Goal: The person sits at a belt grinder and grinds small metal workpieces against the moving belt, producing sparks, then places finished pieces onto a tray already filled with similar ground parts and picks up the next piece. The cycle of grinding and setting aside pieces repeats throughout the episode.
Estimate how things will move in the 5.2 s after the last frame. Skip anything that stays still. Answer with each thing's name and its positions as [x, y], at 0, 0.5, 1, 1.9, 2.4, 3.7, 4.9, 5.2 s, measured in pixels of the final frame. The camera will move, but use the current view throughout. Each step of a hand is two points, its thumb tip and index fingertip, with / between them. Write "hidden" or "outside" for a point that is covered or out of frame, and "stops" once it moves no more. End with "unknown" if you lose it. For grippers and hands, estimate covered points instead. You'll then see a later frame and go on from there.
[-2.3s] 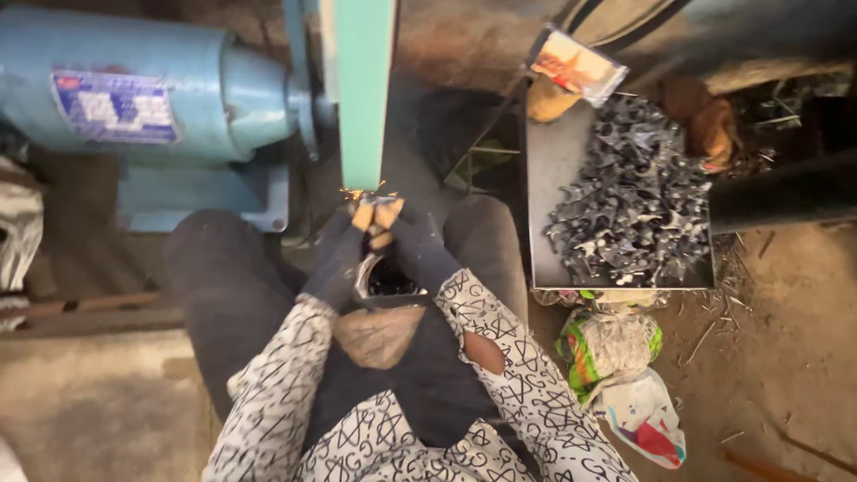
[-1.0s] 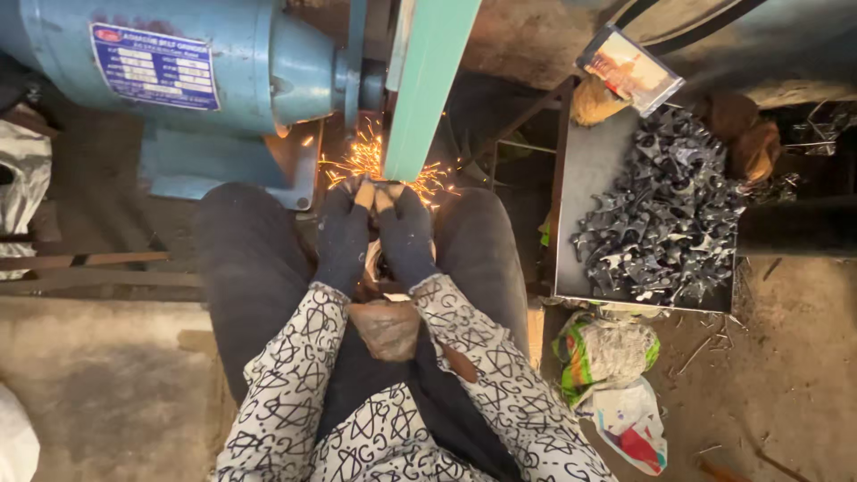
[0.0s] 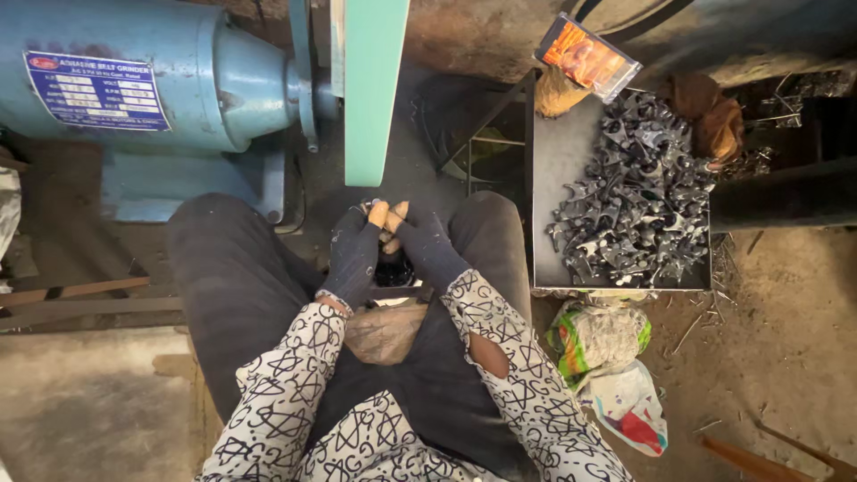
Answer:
small dark metal workpiece: [380, 209] [373, 193] [360, 192] [370, 210] [364, 208] [365, 192] hidden hidden
left hand: [382, 204]/[391, 218] [384, 192]/[392, 203] [365, 197]/[368, 202] [372, 220]/[375, 221] [362, 218]/[371, 217] [380, 225]/[358, 199] [405, 254]/[395, 237] [393, 231]/[395, 215]
right hand: [384, 213]/[382, 223] [389, 203]/[383, 206] [367, 212]/[357, 201] [367, 245]/[356, 211] [358, 249]/[353, 215] [367, 199]/[362, 196] [556, 175]/[555, 160] [421, 209]/[428, 187]

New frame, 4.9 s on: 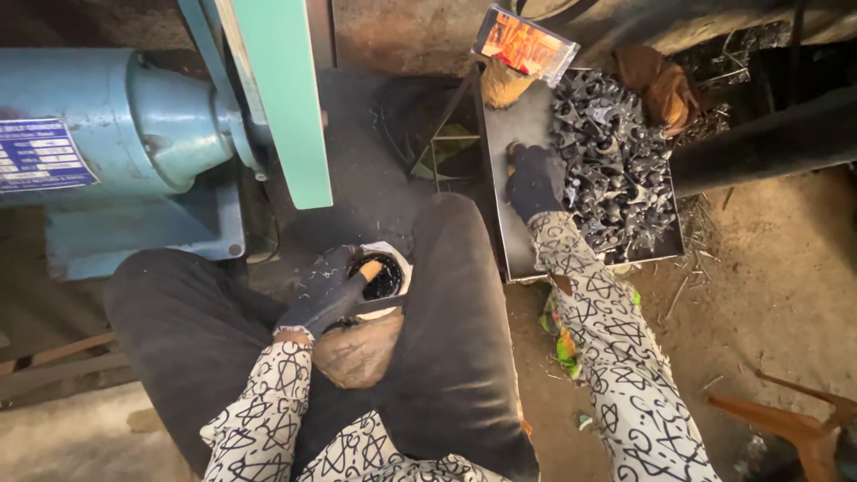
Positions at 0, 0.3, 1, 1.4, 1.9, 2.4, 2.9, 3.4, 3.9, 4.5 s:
small dark metal workpiece: hidden hidden [328, 212] [343, 201] [316, 208] [310, 214] [334, 240] [329, 214] [329, 211] [327, 231]
left hand: [373, 266]/[362, 250] [356, 246]/[356, 229] [324, 217]/[334, 218] [351, 213]/[357, 215] [300, 216]/[308, 211] [298, 222]/[310, 217] [331, 226]/[332, 222] [338, 213]/[349, 216] [324, 217]/[328, 216] [340, 244]/[328, 237]
right hand: [515, 164]/[511, 149] [381, 220]/[384, 196] [335, 222]/[327, 225] [346, 188]/[342, 175] [316, 222]/[310, 221] [312, 222]/[311, 220] [340, 240]/[342, 250] [341, 220]/[338, 223] [334, 220]/[330, 222] [339, 260]/[331, 233]

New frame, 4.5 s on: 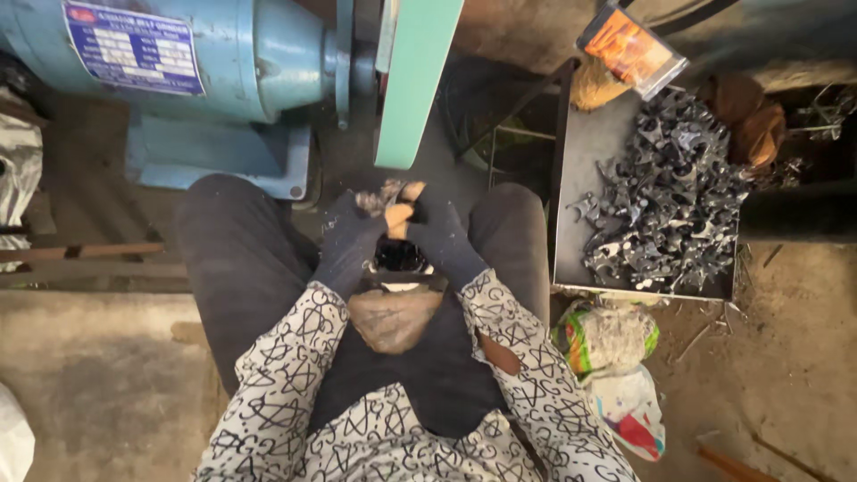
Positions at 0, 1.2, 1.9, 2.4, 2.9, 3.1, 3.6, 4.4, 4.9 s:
small dark metal workpiece: [392, 195] [396, 181] [393, 175] hidden hidden hidden hidden hidden hidden
small dark metal workpiece: hidden hidden hidden hidden [392, 225] [396, 194] [412, 170] [369, 166] [397, 205]
left hand: [404, 211]/[392, 201] [378, 187]/[407, 185] [387, 181]/[385, 181] [430, 228]/[420, 206] [387, 204]/[393, 209] [386, 199]/[385, 187] [415, 180]/[416, 186] [359, 173]/[358, 168] [391, 194]/[390, 190]
right hand: [394, 226]/[393, 197] [382, 200]/[380, 181] [397, 184]/[394, 179] [581, 200]/[582, 191] [394, 220]/[399, 209] [399, 194]/[394, 202] [424, 157]/[425, 140] [372, 181]/[370, 176] [402, 213]/[401, 215]

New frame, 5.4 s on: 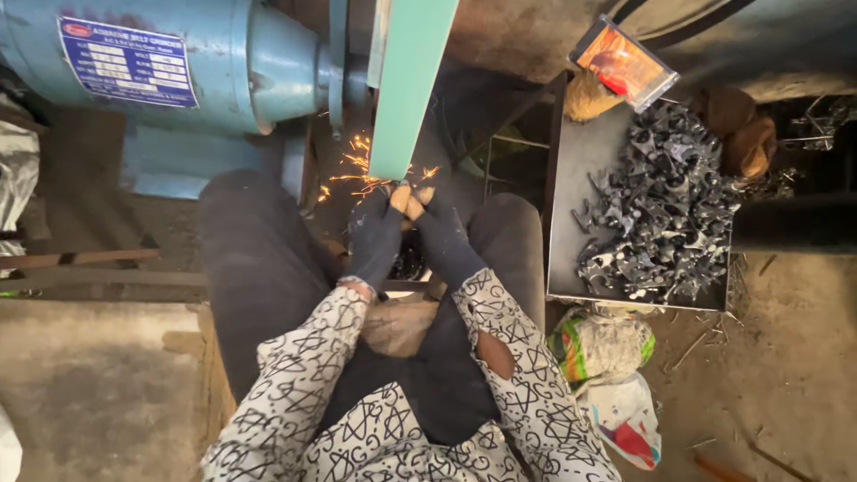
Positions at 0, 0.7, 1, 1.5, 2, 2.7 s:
small dark metal workpiece: [394, 186] [384, 186] [378, 200] [389, 191] [388, 213] [390, 203]
left hand: [404, 192]/[408, 199] [379, 191]/[380, 192] [369, 203]/[368, 201] [378, 194]/[391, 187] [377, 206]/[396, 208] [379, 198]/[393, 197]
right hand: [408, 203]/[404, 209] [391, 197]/[387, 198] [383, 212]/[378, 197] [388, 206]/[372, 183] [375, 239]/[381, 198] [388, 215]/[381, 195]

